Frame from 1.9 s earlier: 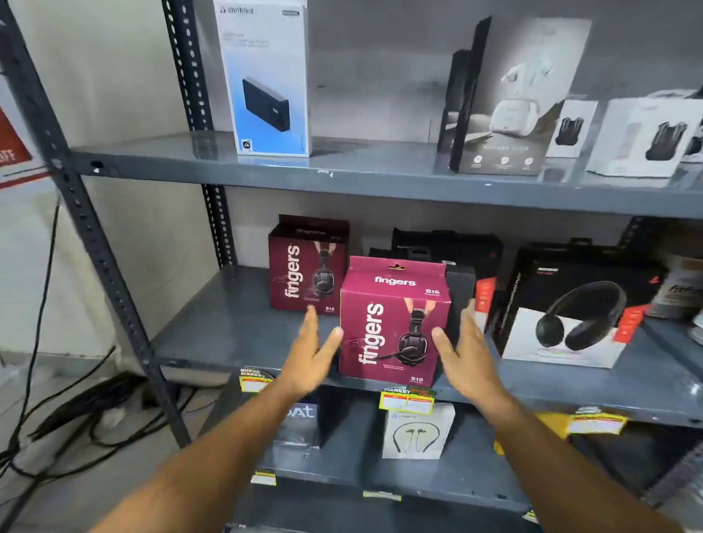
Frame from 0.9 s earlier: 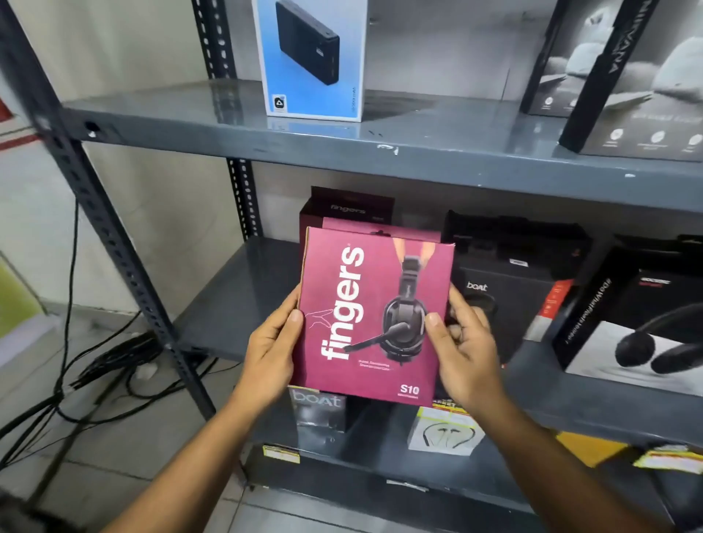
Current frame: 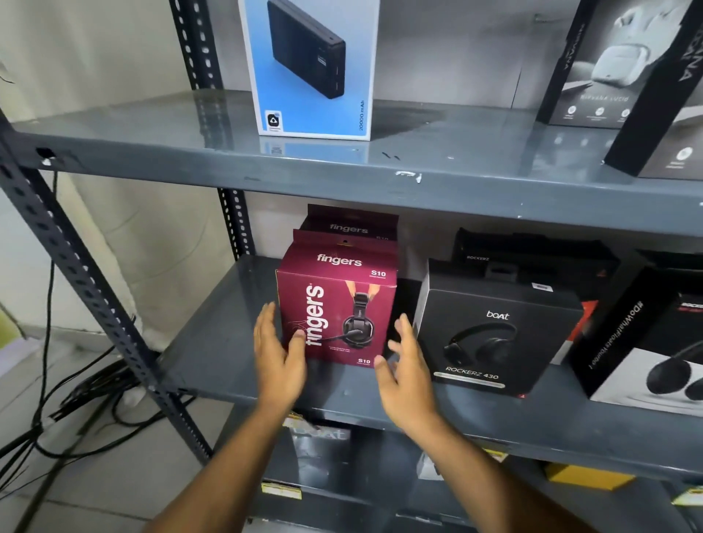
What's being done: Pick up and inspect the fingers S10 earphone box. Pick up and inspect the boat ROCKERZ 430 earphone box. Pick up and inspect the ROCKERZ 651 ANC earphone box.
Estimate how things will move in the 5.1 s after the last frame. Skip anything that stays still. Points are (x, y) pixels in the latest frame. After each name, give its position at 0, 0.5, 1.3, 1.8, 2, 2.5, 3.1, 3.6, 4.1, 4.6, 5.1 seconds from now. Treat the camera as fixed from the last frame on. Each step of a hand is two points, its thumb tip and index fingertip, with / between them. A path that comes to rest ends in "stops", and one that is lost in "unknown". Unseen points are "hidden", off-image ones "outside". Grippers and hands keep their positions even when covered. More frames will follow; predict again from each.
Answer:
dark grey boat ROCKERZ 430 box: (494, 333) (493, 336) (466, 406) (376, 364) (377, 357) (361, 360) stops
black, white and red ROCKERZ 651 ANC box: (655, 343) (655, 343) (655, 343) (655, 343) (655, 343) (655, 343) outside outside (588, 361) (532, 331) (556, 331)
left hand: (301, 339)/(282, 311) (427, 333)/(412, 324) (364, 433)/(378, 400) (306, 408)/(311, 387) (310, 404)/(309, 384) (504, 436)/(503, 408) (653, 356)/(616, 334) (618, 386)/(596, 346) (500, 392)/(491, 332) (469, 370)/(442, 319) (404, 473)/(382, 463)
right hand: (387, 363)/(398, 322) (531, 356)/(547, 325) (531, 371)/(515, 329) (432, 356)/(434, 326) (433, 357)/(434, 324) (618, 361)/(626, 332) outside outside (652, 386)/(681, 351) (587, 363)/(611, 329) (495, 407)/(480, 372)

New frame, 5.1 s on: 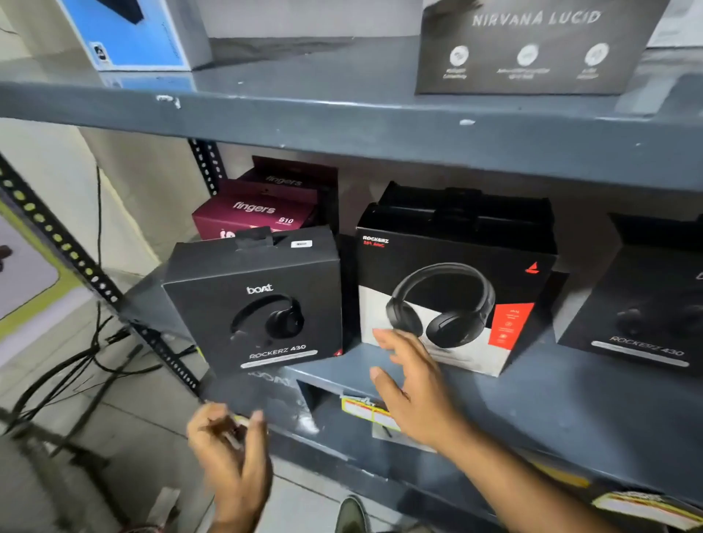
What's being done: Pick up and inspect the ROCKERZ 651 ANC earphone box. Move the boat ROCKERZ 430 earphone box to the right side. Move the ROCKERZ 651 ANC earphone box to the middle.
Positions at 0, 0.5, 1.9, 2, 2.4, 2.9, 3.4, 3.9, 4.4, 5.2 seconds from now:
dark grey boat ROCKERZ 430 box: (261, 306) (268, 317) (695, 382) (698, 369) (688, 354) (675, 349) stops
left hand: (260, 414)/(232, 400) (196, 372)/(198, 349) (586, 410)/(585, 360) (593, 397)/(589, 347) (624, 408)/(553, 320) (625, 389)/(584, 334) (626, 393)/(583, 337) (599, 463)/(561, 411) (359, 295)/(383, 290) (379, 290)/(390, 302)
right hand: (376, 370)/(372, 333) (333, 351)/(334, 313) outside outside outside outside outside outside (553, 303)/(520, 298) (540, 316)/(494, 320)

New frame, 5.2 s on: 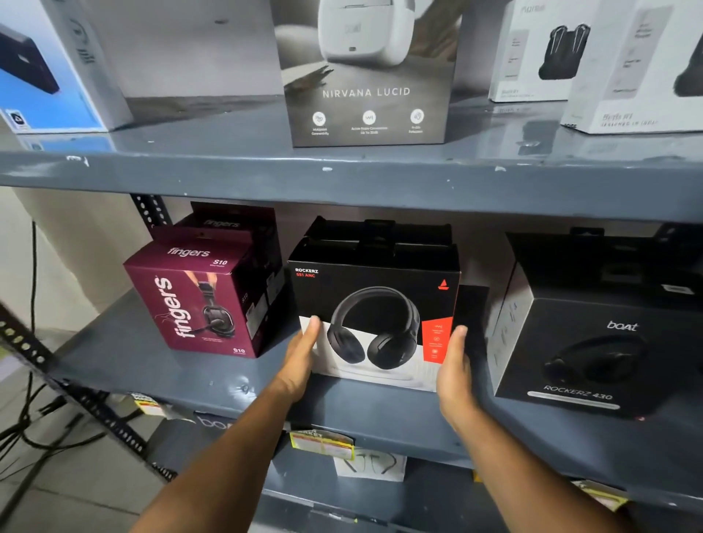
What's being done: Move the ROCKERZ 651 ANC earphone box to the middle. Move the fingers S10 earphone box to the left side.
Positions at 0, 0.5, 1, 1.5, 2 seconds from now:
maroon fingers S10 headset box: (200, 297) (200, 297) (200, 297) (200, 297) (228, 304)
left hand: (318, 317)/(336, 329) (305, 352)/(304, 338) (90, 348)/(110, 344) (135, 289)/(171, 285) (150, 293)/(197, 305)
right hand: (460, 326)/(429, 335) (464, 354)/(463, 348) (249, 407)/(267, 369) (258, 288)/(262, 297) (275, 299)/(275, 302)

